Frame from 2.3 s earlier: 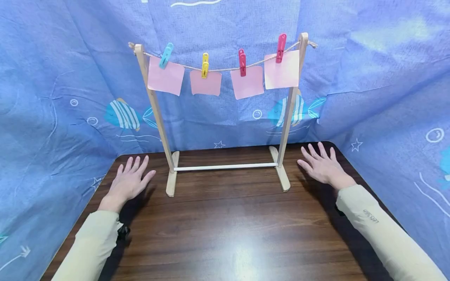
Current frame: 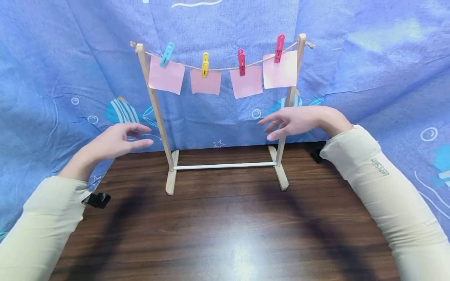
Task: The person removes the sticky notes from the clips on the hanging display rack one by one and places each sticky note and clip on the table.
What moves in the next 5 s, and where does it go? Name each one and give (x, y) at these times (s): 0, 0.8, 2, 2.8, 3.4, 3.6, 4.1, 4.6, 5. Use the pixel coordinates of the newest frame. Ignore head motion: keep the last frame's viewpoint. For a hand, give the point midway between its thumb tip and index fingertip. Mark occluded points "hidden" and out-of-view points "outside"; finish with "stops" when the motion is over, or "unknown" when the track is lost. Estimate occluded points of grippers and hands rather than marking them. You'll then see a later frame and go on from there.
left hand: (150, 136) (152, 100) (171, 92) (172, 93) (162, 87) (159, 87) (158, 89) (162, 91) (160, 88)
right hand: (264, 131) (215, 94) (182, 51) (171, 53) (168, 50) (171, 48) (174, 47) (169, 44) (166, 43)

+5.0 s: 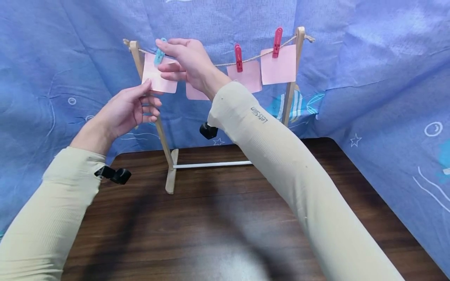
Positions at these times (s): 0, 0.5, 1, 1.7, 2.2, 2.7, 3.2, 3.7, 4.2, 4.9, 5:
pink sticky note: (160, 73) (159, 73) (156, 79) (154, 80) (154, 80) (155, 82) (157, 99) (163, 118) (170, 133) (180, 160) (180, 161)
light blue clothespin: (160, 52) (161, 52) (159, 59) (157, 60) (157, 60) (161, 44) (174, 63) (194, 94) (231, 115) (249, 140) (252, 143)
left hand: (154, 86) (154, 85) (149, 88) (147, 89) (147, 89) (150, 90) (151, 109) (156, 124) (162, 136) (173, 162) (173, 163)
right hand: (159, 39) (158, 40) (155, 49) (154, 50) (156, 49) (166, 37) (177, 59) (200, 91) (236, 113) (254, 140) (256, 142)

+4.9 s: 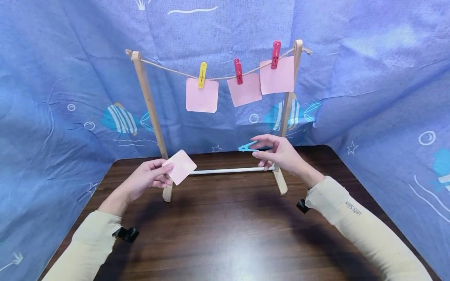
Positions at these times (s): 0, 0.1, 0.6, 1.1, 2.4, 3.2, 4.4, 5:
pink sticky note: (179, 167) (179, 168) (184, 184) (181, 190) (183, 194) stops
light blue clothespin: (248, 148) (251, 150) (260, 169) (264, 176) (266, 182) stops
left hand: (171, 169) (171, 170) (176, 182) (175, 186) (176, 189) (176, 188) (173, 185) (180, 159)
right hand: (254, 147) (255, 150) (264, 168) (268, 176) (271, 183) (270, 183) (267, 172) (256, 150)

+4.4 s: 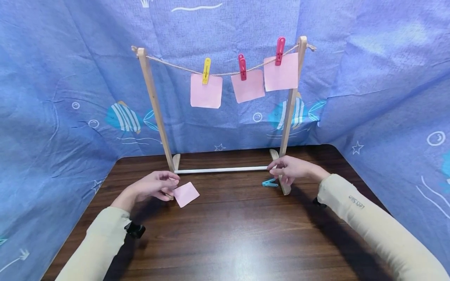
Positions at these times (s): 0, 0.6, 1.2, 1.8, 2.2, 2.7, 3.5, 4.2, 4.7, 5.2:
left hand: (176, 183) (183, 158) (185, 116) (185, 103) (188, 98) (194, 97) (196, 94) (195, 97) stops
right hand: (271, 172) (260, 149) (237, 124) (231, 86) (226, 72) (215, 64) (212, 59) (208, 55) (204, 63) (203, 65)

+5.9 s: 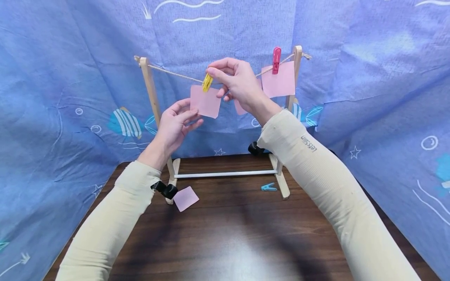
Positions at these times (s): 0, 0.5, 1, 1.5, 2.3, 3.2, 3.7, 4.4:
pink sticky note: (205, 101) (207, 104) (207, 107) (206, 121) (205, 182) (197, 219) (194, 226) (193, 225)
yellow clothespin: (208, 81) (214, 70) (218, 77) (227, 90) (238, 138) (250, 182) (257, 193) (263, 202)
left hand: (196, 103) (197, 106) (196, 108) (195, 120) (193, 173) (189, 211) (188, 219) (188, 216)
right hand: (207, 69) (218, 57) (222, 63) (230, 80) (245, 135) (257, 182) (263, 195) (269, 203)

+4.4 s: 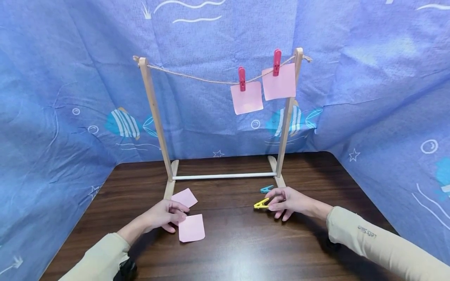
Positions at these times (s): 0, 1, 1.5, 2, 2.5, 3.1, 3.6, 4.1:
left hand: (186, 218) (184, 212) (187, 214) (188, 214) (188, 213) (186, 201) (190, 188) (196, 174)
right hand: (268, 205) (275, 206) (273, 207) (272, 207) (272, 205) (274, 199) (270, 176) (267, 157)

